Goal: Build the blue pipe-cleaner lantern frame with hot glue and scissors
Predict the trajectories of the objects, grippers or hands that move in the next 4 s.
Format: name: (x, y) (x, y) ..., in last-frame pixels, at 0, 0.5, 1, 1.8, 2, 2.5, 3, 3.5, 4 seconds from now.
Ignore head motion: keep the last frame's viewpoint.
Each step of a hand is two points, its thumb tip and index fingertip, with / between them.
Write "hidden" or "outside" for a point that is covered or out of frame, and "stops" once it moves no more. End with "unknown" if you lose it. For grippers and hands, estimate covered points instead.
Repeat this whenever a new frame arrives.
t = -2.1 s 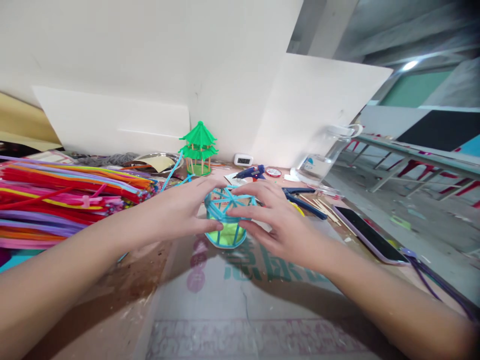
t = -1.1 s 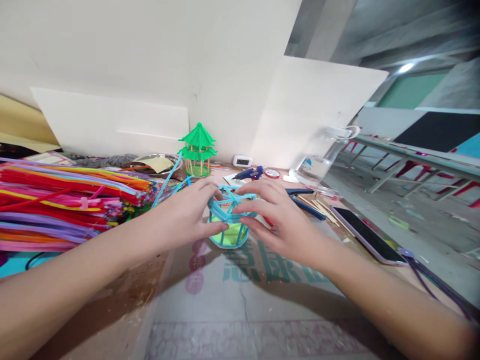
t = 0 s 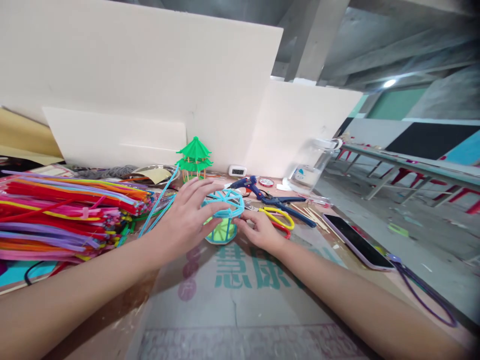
blue pipe-cleaner lantern frame with green base: (223, 215) (223, 215) (220, 212) (220, 206) (222, 205) (226, 201) (224, 204) (221, 208) (222, 209)
left hand: (216, 216)/(228, 207) (212, 215)/(225, 211) (216, 214)/(223, 200) (211, 211)/(204, 212) (206, 208)/(205, 204) (211, 216)/(211, 218) (210, 213)/(206, 211) (213, 219)/(219, 202) (213, 220)/(220, 204)
right hand: (233, 220)/(238, 229) (231, 222)/(234, 231) (232, 219)/(235, 229) (232, 214)/(229, 215) (233, 215)/(232, 221) (232, 220)/(228, 219) (234, 215)/(237, 227) (231, 219)/(233, 229) (230, 220)/(233, 230)

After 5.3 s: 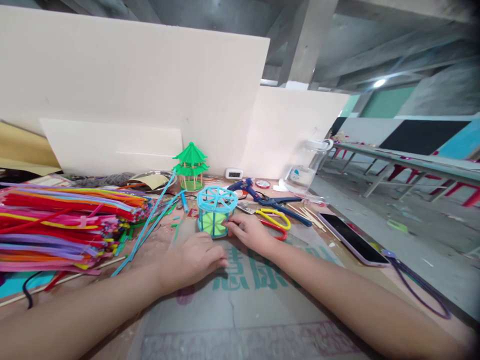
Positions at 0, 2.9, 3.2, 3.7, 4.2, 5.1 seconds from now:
long blue pipe cleaner with curved end: hidden (159, 186) (177, 172) (231, 169) (260, 207) (286, 234)
left hand: (228, 259)/(217, 260) (163, 210)/(158, 218) (171, 186)/(167, 191) (202, 200)/(202, 205) (223, 233)/(218, 246) (150, 223)/(146, 227)
right hand: (224, 224)/(229, 235) (278, 221)/(254, 213) (278, 222)/(249, 224) (257, 229)/(234, 224) (273, 198)/(264, 202) (244, 237)/(235, 246)

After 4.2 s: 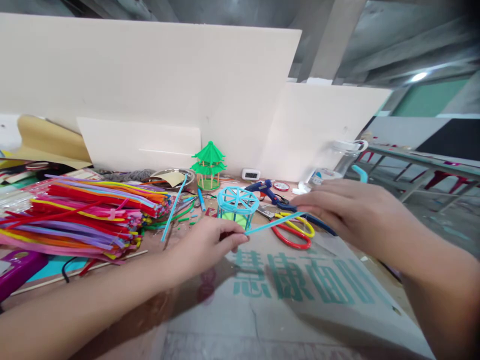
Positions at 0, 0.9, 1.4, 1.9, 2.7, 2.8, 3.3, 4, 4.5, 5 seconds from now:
blue pipe-cleaner lantern frame with green base: (237, 209) (237, 209) (237, 209) (237, 209) (237, 209) (237, 209) (237, 209) (237, 209) (234, 213) (240, 222)
long blue pipe cleaner with curved end: (299, 214) (323, 245) (321, 236) (287, 256) stops
short blue pipe cleaner piece: (167, 238) (157, 234) (188, 219) (217, 223) (245, 219) (237, 209) (246, 236) (242, 211) (240, 212) (245, 222)
left hand: (247, 237)/(240, 250) (170, 220)/(166, 224) (187, 214)/(185, 218) (219, 220)/(215, 218) (234, 219)/(231, 229) (230, 208)/(226, 221) (241, 230)/(238, 244) (231, 216)/(233, 206) (227, 218)/(219, 190) (231, 232)/(226, 196)
right hand: (306, 204)/(293, 208) (266, 242)/(256, 251) (267, 240)/(255, 249) (242, 248)/(238, 238) (252, 235)/(259, 254) (257, 242)/(252, 255) (251, 232)/(245, 235) (258, 217)/(256, 221) (257, 211)/(255, 215) (260, 216)/(255, 221)

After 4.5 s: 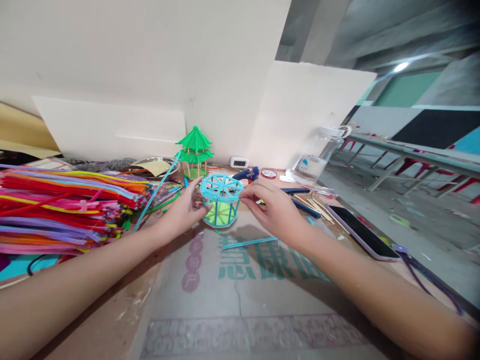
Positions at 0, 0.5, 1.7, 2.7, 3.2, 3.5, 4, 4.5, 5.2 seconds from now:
blue pipe-cleaner lantern frame with green base: (221, 201) (226, 210) stops
short blue pipe cleaner piece: (223, 198) (228, 208) (234, 208) (232, 204) (237, 207) (238, 206) (238, 206) (237, 206) (234, 206)
left hand: (213, 206)/(205, 178) (217, 219)/(211, 183) (227, 208)/(228, 202) (224, 202)/(229, 200) (223, 206)/(230, 208) (221, 207)/(230, 206) (222, 205)/(232, 202) (225, 205)/(230, 203) (226, 206)/(226, 205)
right hand: (242, 197)/(240, 201) (245, 202)/(240, 207) (249, 198)/(239, 203) (247, 203)/(233, 208) (249, 200)/(242, 204) (252, 199)/(246, 205) (249, 203)/(246, 208) (244, 204)/(240, 202) (241, 204)/(233, 209)

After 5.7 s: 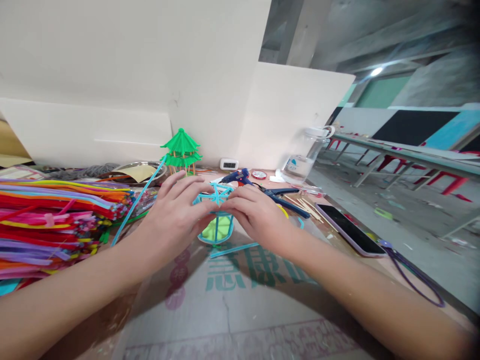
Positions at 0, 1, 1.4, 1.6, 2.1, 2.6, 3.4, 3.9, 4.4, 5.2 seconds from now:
scissors with red and yellow handles: (283, 211) (283, 211) (283, 211) (283, 211) (283, 211) (283, 211) (283, 211) (259, 214) (277, 171) (245, 221)
short blue pipe cleaner piece: (221, 209) (225, 210) (224, 209) (225, 210) (225, 211) (224, 206) (227, 211) (219, 189) (199, 163) (204, 182)
left hand: (210, 209)/(219, 206) (211, 211)/(217, 210) (210, 211)/(216, 211) (211, 211)/(217, 211) (211, 212)/(216, 213) (222, 220)/(228, 209) (221, 214)/(218, 221) (212, 196)/(208, 207) (200, 173)/(196, 187) (197, 194)/(196, 200)
right hand: (228, 206)/(217, 211) (238, 201)/(230, 207) (235, 204)/(231, 209) (235, 205)/(231, 209) (235, 204)/(235, 210) (233, 204)/(231, 208) (236, 207)/(230, 205) (262, 216)/(242, 199) (261, 180)/(258, 168) (219, 243)/(222, 216)

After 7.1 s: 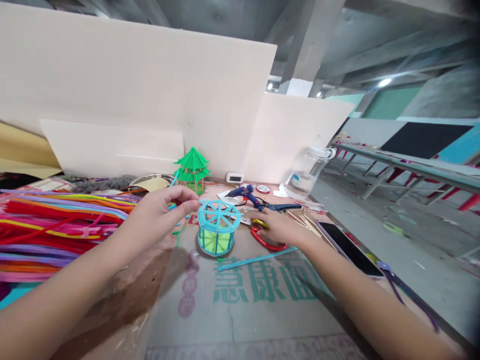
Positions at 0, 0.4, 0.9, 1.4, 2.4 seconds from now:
dark blue hot glue gun: (241, 192) (246, 193) (255, 168) (271, 188) (254, 219)
short blue pipe cleaner piece: (204, 203) (178, 207) (190, 217) (193, 218) (189, 211)
left hand: (200, 200)/(195, 208) (183, 214)/(179, 221) (190, 218)/(191, 223) (200, 219)/(195, 228) (199, 218)/(197, 228)
right hand: (258, 230)/(249, 219) (253, 203)/(257, 192) (253, 181)/(256, 183) (262, 205)/(264, 215) (258, 239)/(264, 251)

